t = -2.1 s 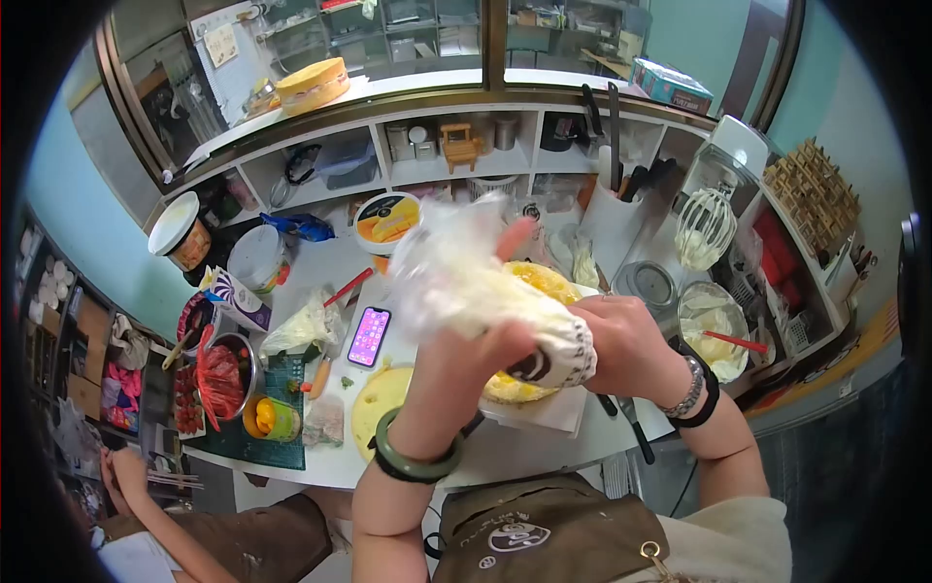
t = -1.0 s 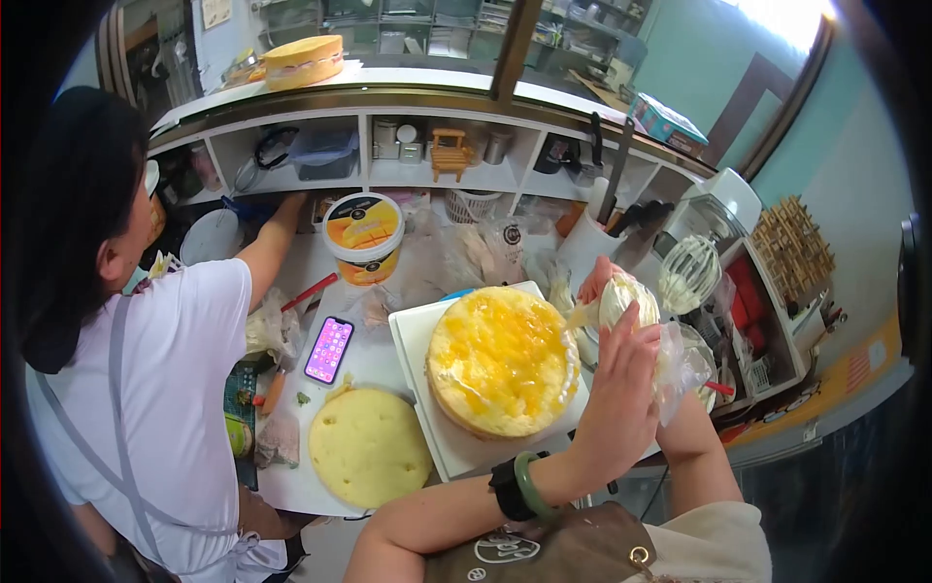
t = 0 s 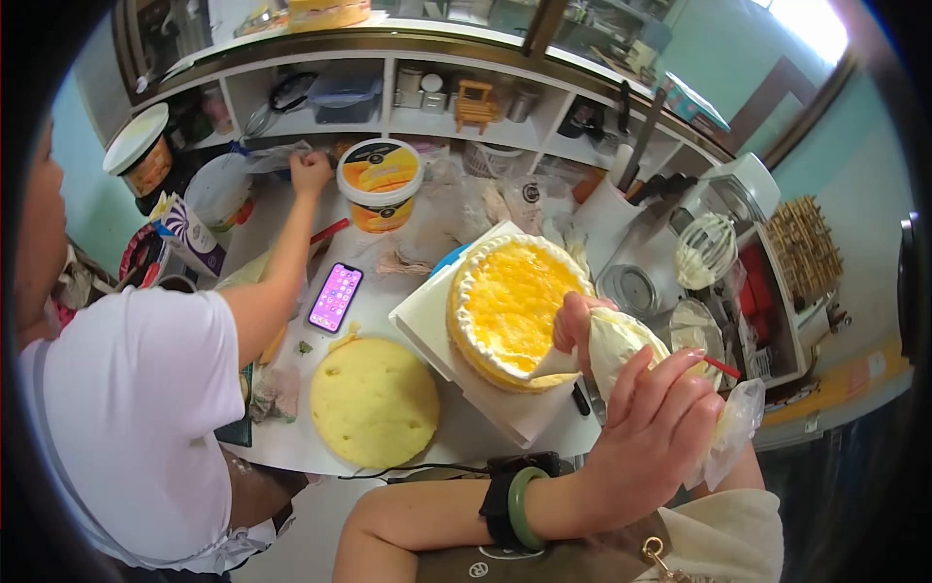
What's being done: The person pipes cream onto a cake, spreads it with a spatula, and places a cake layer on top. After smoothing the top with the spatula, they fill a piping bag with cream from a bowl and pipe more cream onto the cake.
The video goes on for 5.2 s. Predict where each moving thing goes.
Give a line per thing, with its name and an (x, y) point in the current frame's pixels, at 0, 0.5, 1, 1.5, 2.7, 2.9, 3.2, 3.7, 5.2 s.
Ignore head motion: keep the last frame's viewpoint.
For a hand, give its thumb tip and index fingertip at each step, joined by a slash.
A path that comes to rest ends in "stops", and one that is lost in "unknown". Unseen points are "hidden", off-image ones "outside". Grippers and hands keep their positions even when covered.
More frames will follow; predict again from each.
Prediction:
clear piping bag of white cream: (626, 350) (690, 360) (648, 276) (665, 293) (646, 266) (665, 290) (679, 318) (673, 345) (643, 303)
white square cake board: (502, 405) (513, 404) (481, 381) (494, 393) stops
left hand: (696, 426)/(708, 401) (716, 446)/(741, 418) (681, 352)/(699, 313) (745, 420)/(745, 381) (700, 339)/(712, 301) (723, 368)/(734, 328) (728, 397)/(744, 360) (737, 426)/(748, 397) (710, 392)/(723, 360)
right hand: (577, 302)/(570, 327) (653, 337)/(625, 320) (605, 246)/(597, 230) (609, 315)/(657, 268) (612, 212)/(603, 247) (621, 241)/(618, 278) (640, 263)/(637, 283) (612, 278)/(609, 323) (581, 243)/(579, 258)

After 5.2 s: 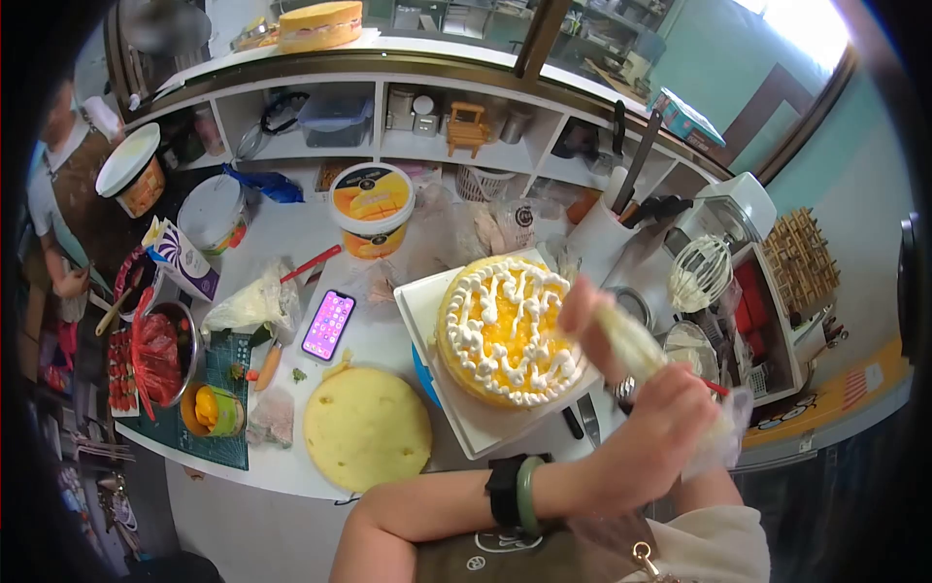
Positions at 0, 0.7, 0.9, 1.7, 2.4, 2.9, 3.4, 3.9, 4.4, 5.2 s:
clear piping bag of white cream: (633, 344) (617, 337) (604, 340) (589, 356) (559, 330) (585, 313) (614, 379) (644, 399) (370, 314) (261, 275)
long metal icing spatula: (588, 418) (588, 418) (588, 418) (588, 418) (588, 418) (588, 418) (588, 418) (588, 418) (588, 418) (594, 399)
left hand: (696, 439)/(710, 410) (689, 437)/(699, 401) (675, 448)/(685, 418) (673, 436)/(685, 402) (638, 390)/(639, 353) (714, 376)/(722, 349) (694, 498)/(705, 478) outside (429, 416)/(411, 395) (346, 396)/(341, 371)
right hand: (573, 277)/(571, 291) (563, 271)/(559, 302) (536, 274)/(539, 314) (509, 288)/(532, 320) (474, 277)/(492, 299) (624, 336)/(607, 300) (572, 302)/(542, 300) (562, 301)/(554, 267) (648, 331)/(645, 309) (600, 453)/(600, 429)

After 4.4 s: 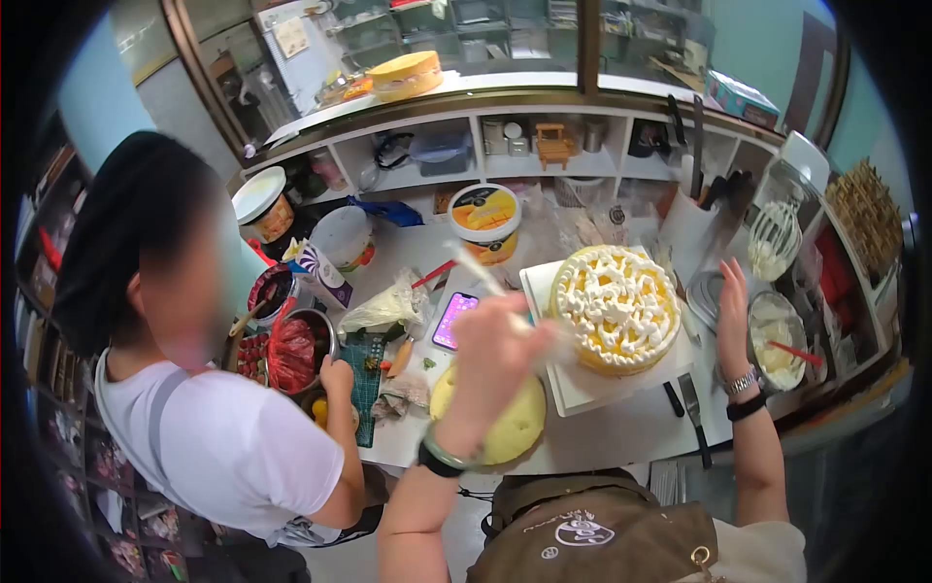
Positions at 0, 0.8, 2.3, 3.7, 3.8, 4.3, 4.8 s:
clear piping bag of white cream: (492, 284) (387, 282) stops
white square cake board: (590, 389) (590, 389) (578, 376) (595, 385) (603, 394) (563, 396) (597, 399)
long metal icing spatula: (693, 408) (688, 377) (639, 288) (632, 329) (629, 340) (630, 356) (625, 318)
left hand: (536, 336)/(523, 319) (472, 363)/(468, 344) (548, 397)/(545, 384) (516, 368)/(546, 380) (508, 362)/(539, 372) (496, 390)/(534, 385) (507, 395)/(545, 391)
right hand: (718, 286)/(714, 268) (698, 429)/(698, 405) (695, 318)/(683, 301) (690, 363)/(679, 348) (693, 366)/(682, 351) (700, 369)/(684, 355) (679, 349)/(671, 335)

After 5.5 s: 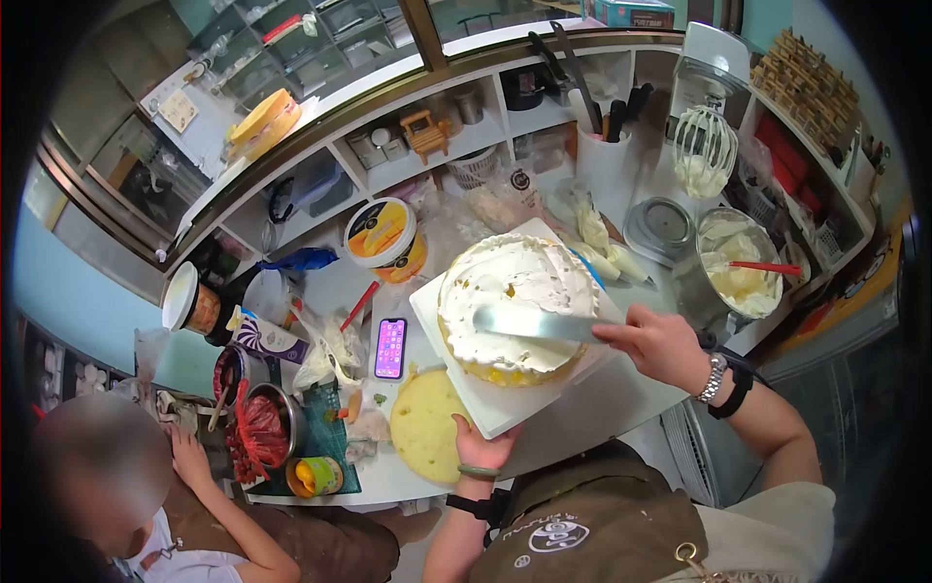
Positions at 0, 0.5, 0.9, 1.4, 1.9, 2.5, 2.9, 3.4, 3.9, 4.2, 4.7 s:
round cake base with mango filling: (518, 308) (517, 305) (518, 304) (515, 305) (515, 305) (515, 305) (515, 305) (515, 305) (519, 303) (542, 293) (593, 316)
white square cake board: (498, 408) (494, 403) (490, 400) (500, 399) (500, 399) (500, 399) (500, 399) (500, 399) (518, 387) (544, 371) (602, 310)
round sponge cake layer: (440, 426) (440, 426) (440, 426) (448, 424) (449, 422) (446, 424) (398, 428) (369, 339) (383, 298) (415, 266) (513, 258)
long metal icing spatula: (542, 324) (577, 311) (541, 403) (453, 420) (510, 442) (562, 437) (623, 313) (616, 285) (614, 265) (640, 241) (597, 93)
left hand: (450, 414)/(490, 391) (431, 412)/(469, 389) (430, 428)/(457, 415) (419, 476)/(435, 471) (408, 461)/(422, 457) (403, 426)/(414, 419) (369, 423)/(370, 410) (324, 311)/(333, 299) (359, 245)/(361, 240) (370, 234)/(364, 220) (443, 224)/(437, 189)
right hand: (623, 346)/(606, 337) (653, 339)/(638, 324) (621, 416)/(602, 409) (520, 438)/(500, 431) (579, 446)/(561, 442) (629, 453)/(620, 442) (670, 382)/(664, 360) (635, 333)/(634, 306) (616, 337)/(623, 303) (636, 319)/(640, 278) (633, 239)/(618, 180)

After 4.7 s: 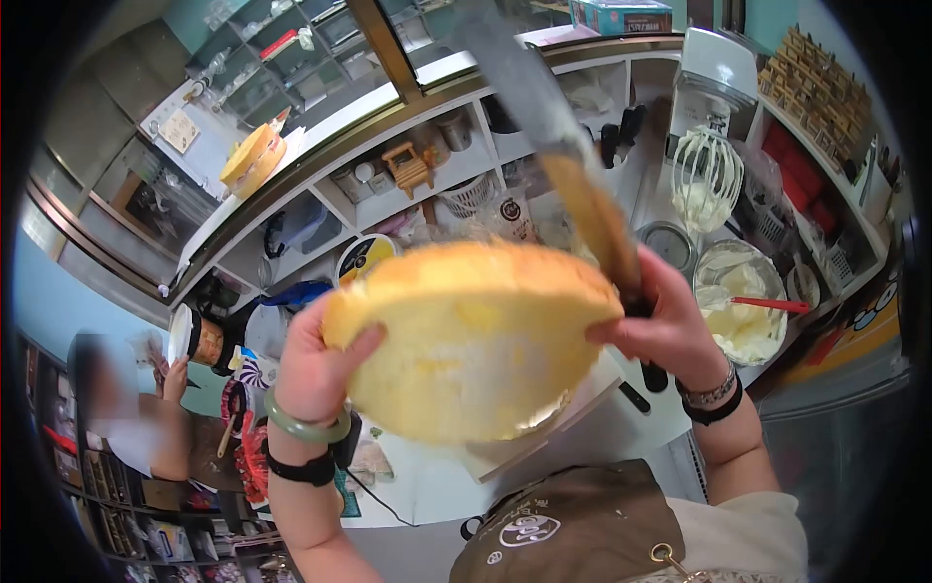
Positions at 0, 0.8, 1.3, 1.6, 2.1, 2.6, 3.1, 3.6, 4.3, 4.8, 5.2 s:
round cake base with mango filling: (539, 423) (539, 423) (593, 337) hidden hidden hidden (595, 361) (596, 371) (593, 376) (605, 376) hidden
white square cake board: (517, 449) (517, 449) (583, 422) (594, 426) (595, 433) (590, 436) (608, 366) (599, 387) (585, 411) (582, 371) (564, 390)
round sponge cake layer: (473, 338) (491, 347) (505, 355) (514, 355) (516, 357) (517, 355) (512, 355) (510, 357) (519, 352) (516, 345) (511, 344)
long metal icing spatula: (561, 153) (473, 264) (578, 270) (592, 303) (596, 304) (593, 318) (630, 311) (614, 336) (620, 353) (611, 293) (608, 302)
left hand: (380, 335)/(377, 292) (497, 410)/(520, 380) (494, 445)/(500, 405) (510, 430)/(521, 399) (562, 407)/(549, 359) (588, 370)/(549, 329) (568, 375)/(542, 348) (568, 375)/(544, 349) (569, 410)/(543, 366) (562, 382)/(541, 353) (542, 367)/(518, 331)
right hand: (593, 339)/(584, 261) (547, 297)/(526, 264) (608, 329)/(607, 298) (605, 359)/(607, 336) (606, 369)/(604, 355) (606, 387)/(603, 375) (628, 383)/(623, 368) (623, 406)/(618, 385) (629, 426)/(622, 406) (617, 368)/(617, 365) (613, 378)/(609, 370)

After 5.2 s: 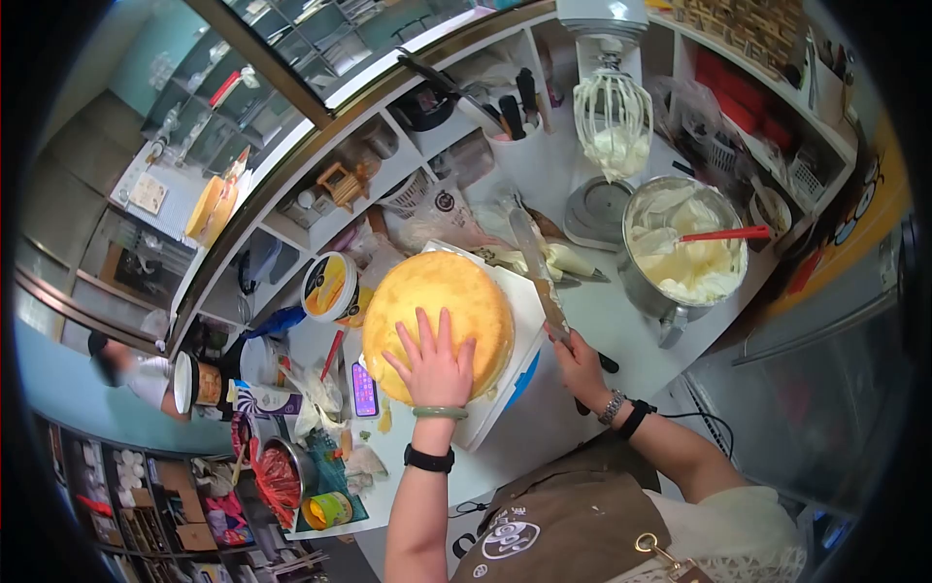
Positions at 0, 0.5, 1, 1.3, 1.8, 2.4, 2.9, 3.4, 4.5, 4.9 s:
white square cake board: (513, 364) (504, 388) (463, 422) (468, 427) (409, 403) (425, 418) (434, 410) (463, 417) (474, 426) (437, 423)
round sponge cake layer: (435, 328) (428, 331) (421, 334) (418, 340) (436, 328) (446, 328) (449, 316) (457, 316) (453, 333) (444, 329)
long metal icing spatula: (537, 270) (533, 279) (441, 317) (431, 357) (437, 414) (471, 443) (511, 427) (532, 422) (546, 420) (541, 410)
right hand: (557, 344)/(555, 336) (558, 343)/(553, 332) (510, 370)/(488, 344) (517, 406)/(484, 380) (520, 450)/(501, 422) (516, 473)/(509, 449) (562, 450)/(553, 432) (586, 440)/(576, 424) (607, 432)/(593, 417) (598, 420)/(585, 406)

